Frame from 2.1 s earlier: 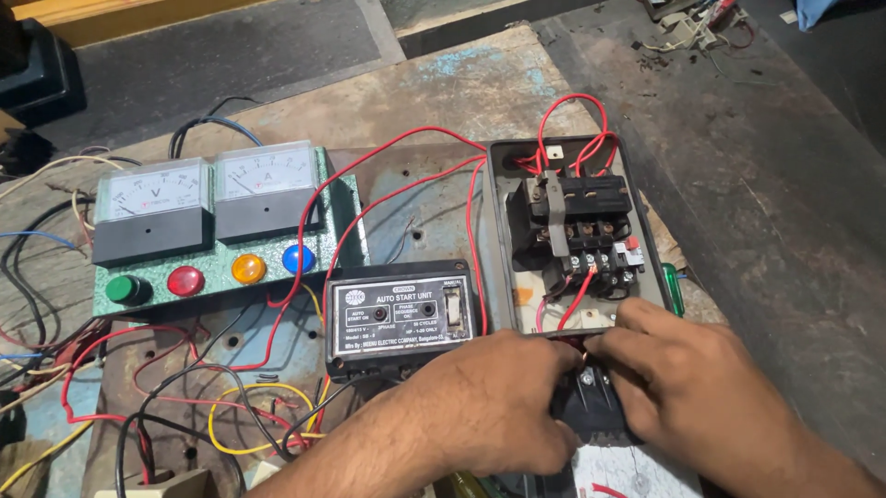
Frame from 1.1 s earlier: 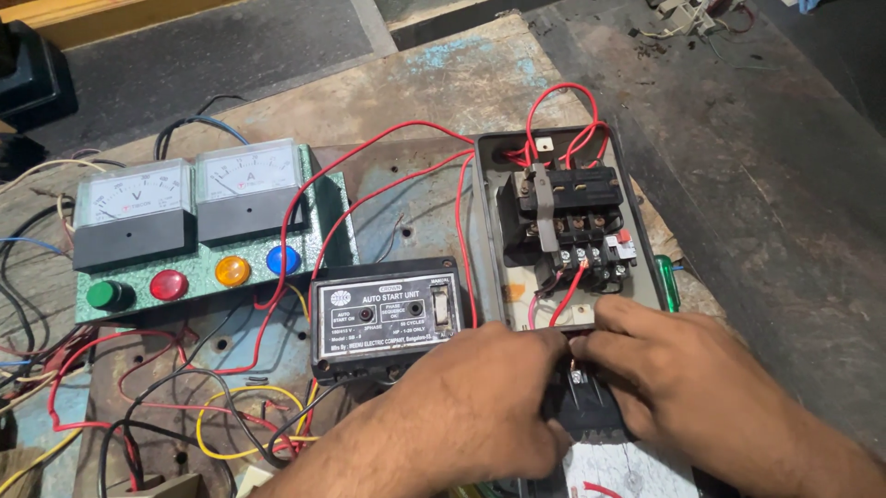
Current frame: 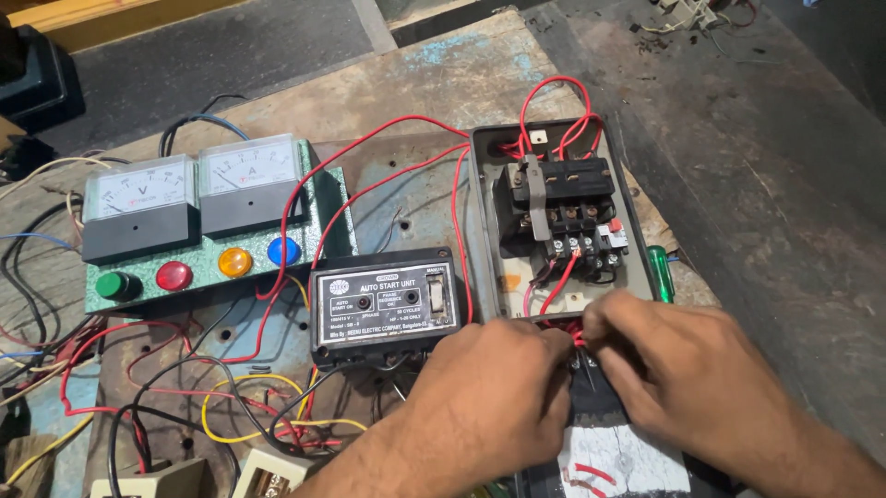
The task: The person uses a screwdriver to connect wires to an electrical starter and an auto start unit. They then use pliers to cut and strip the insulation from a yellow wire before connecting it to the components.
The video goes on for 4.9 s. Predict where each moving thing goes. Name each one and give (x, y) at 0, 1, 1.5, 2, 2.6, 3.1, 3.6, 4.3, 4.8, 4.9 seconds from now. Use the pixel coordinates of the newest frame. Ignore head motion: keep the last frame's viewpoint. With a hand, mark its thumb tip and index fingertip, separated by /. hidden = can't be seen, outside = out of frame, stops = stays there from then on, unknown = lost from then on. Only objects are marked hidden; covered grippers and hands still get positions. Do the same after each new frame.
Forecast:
green-handled screwdriver with yellow shaft: (662, 279) (662, 279) (675, 320) (703, 328) (795, 355) (794, 351) (776, 349) (731, 279) (794, 341) (796, 385)
short red wire: (559, 324) (575, 332) (582, 340) (577, 343) (579, 339) (580, 340) (577, 340) stops
left hand: (555, 389)/(551, 371) (555, 402)/(549, 364) (556, 399)/(567, 351) (552, 398)/(563, 350) (552, 401)/(563, 347) (551, 399)/(563, 346) (552, 399)/(563, 343) (583, 379)/(554, 351) (590, 427)/(557, 346) (592, 429)/(560, 346)
right hand: (604, 355)/(603, 332) (657, 324)/(685, 288) (669, 306)/(676, 263) unknown

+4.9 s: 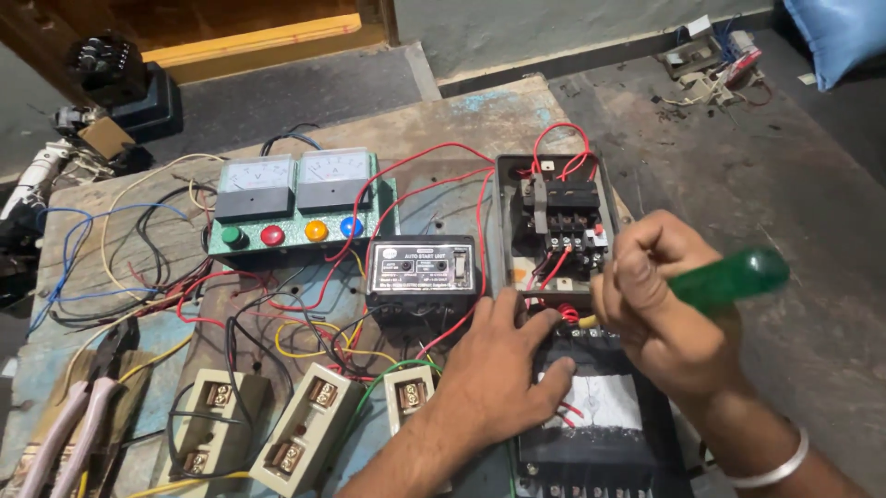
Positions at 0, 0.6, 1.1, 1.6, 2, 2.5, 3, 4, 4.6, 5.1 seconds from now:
green-handled screwdriver with yellow shaft: (678, 290) (681, 272) (620, 276) (657, 281) (646, 309) (605, 280) (629, 282) (613, 329) (633, 369) (642, 375)
left hand: (568, 369)/(550, 313) (565, 367)/(548, 313) (557, 355)/(548, 315) (610, 331)/(620, 307) (613, 332)/(630, 308) (592, 313)/(593, 295) (607, 321)/(605, 296) (592, 285)/(593, 277) (572, 306)/(584, 297) (567, 306)/(580, 298)
right hand: (641, 249)/(629, 270) (666, 212)/(640, 238) (597, 295)/(610, 259) (613, 291)/(645, 265) (812, 229)/(769, 324) (653, 186)/(625, 200) (622, 250)/(667, 228) (708, 292)/(733, 292) (772, 445)/(778, 395) (793, 459)/(804, 398)

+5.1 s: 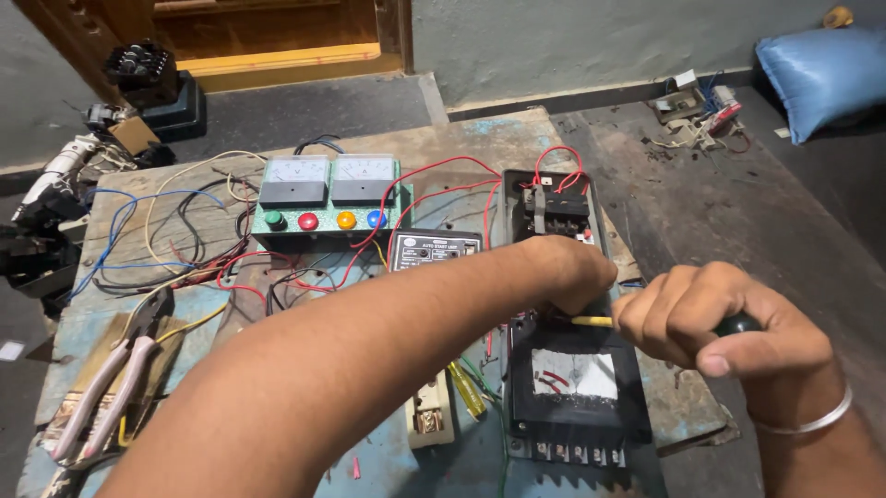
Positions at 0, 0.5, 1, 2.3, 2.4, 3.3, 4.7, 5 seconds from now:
green-handled screwdriver with yellow shaft: (623, 322) (623, 310) (617, 294) (606, 251) (603, 255) (633, 282) (613, 274) (588, 273)
left hand: (564, 300)/(576, 296) (555, 309)/(562, 299) (539, 316)/(541, 306) (547, 308)/(532, 298) (546, 307)/(534, 298) (614, 301)/(622, 295) (596, 290)/(603, 275) (580, 290)/(592, 278)
right hand: (727, 370)/(743, 344) (719, 307)/(741, 324) (703, 242)/(719, 291) (605, 196)/(620, 181) (614, 183)/(617, 165) (632, 225)/(629, 225) (697, 162)/(661, 217) (619, 169)/(644, 236)

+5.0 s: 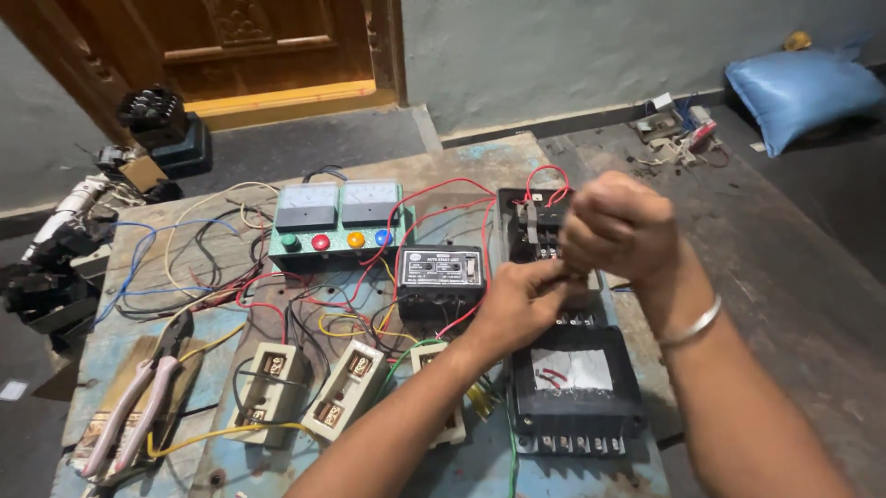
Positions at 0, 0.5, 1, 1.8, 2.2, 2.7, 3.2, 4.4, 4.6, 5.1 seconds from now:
green-handled screwdriver with yellow shaft: (577, 266) (568, 253) (595, 224) (591, 238) (565, 231) (609, 274) (601, 272) (807, 383) (799, 400) (642, 480)
left hand: (572, 283)/(582, 272) (556, 422)/(532, 358) (560, 424)/(527, 353) (547, 402)/(531, 356) (545, 399)/(531, 355) (547, 401)/(533, 361) (546, 403)/(530, 360) (442, 424)/(436, 375) (303, 402)/(292, 370) (156, 383)/(132, 361)
right hand: (596, 171)/(622, 228) (602, 208)/(599, 234) (645, 178)/(613, 208) (627, 185)/(602, 214) (578, 168)/(595, 211) (612, 187)/(624, 230) (593, 182)/(607, 222) (827, 193)/(833, 188) (821, 264)/(843, 260) (675, 353)/(704, 351)

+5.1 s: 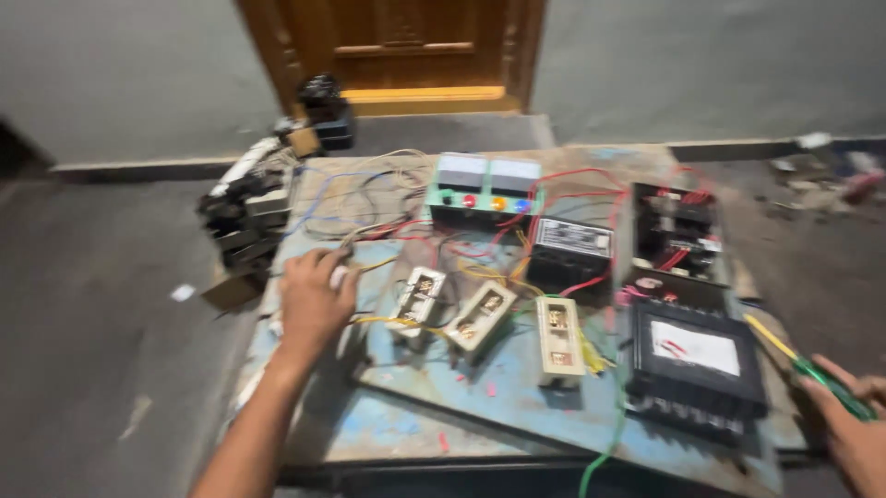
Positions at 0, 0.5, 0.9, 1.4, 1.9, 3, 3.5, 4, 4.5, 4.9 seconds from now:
green-handled screwdriver with yellow shaft: (803, 364) (774, 365) stops
yellow wire: (388, 321) (388, 321) (388, 321) (388, 321) (399, 326) (545, 257) (533, 399) (547, 397) (596, 353) (605, 358)
left hand: (355, 274)/(343, 254) (322, 288)/(308, 276) (356, 300)/(323, 277) (339, 296)/(316, 281) (388, 342)/(386, 325) (518, 269)/(526, 289) (518, 415)/(514, 410) (535, 415)/(531, 409) (583, 353)/(582, 363) (597, 346)/(592, 361)
right hand: (808, 377)/(844, 380) (719, 388)/(733, 382) (718, 390)/(729, 386) (729, 385)/(737, 385) (741, 389)/(746, 394) (636, 273)/(612, 258) (621, 435)/(608, 409) (654, 431)/(637, 397) (615, 368)/(610, 343) (611, 366)/(622, 352)

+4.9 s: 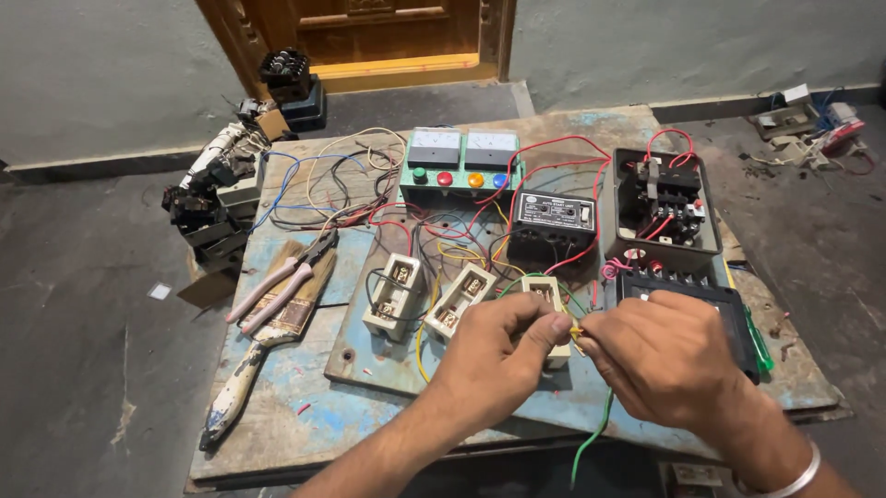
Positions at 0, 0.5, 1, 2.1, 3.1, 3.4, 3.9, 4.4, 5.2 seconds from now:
pink-handled pliers: (291, 273) (291, 273) (291, 273) (297, 261) (408, 329) (486, 400) outside outside outside
yellow wire: (574, 332) (580, 355) (537, 322) (231, 421) (310, 463) (230, 440) outside outside outside
left hand: (566, 321)/(563, 336) (572, 357)/(554, 358) (532, 320)/(524, 316) (154, 310)/(188, 325) (277, 341)/(288, 349) (345, 452)/(333, 452) outside outside outside
right hand: (582, 340)/(592, 324) (610, 347)/(596, 365) (771, 274)/(789, 277) (298, 262)/(329, 258) (415, 365)/(387, 321) (495, 424)/(477, 352) outside/(622, 464) outside outside

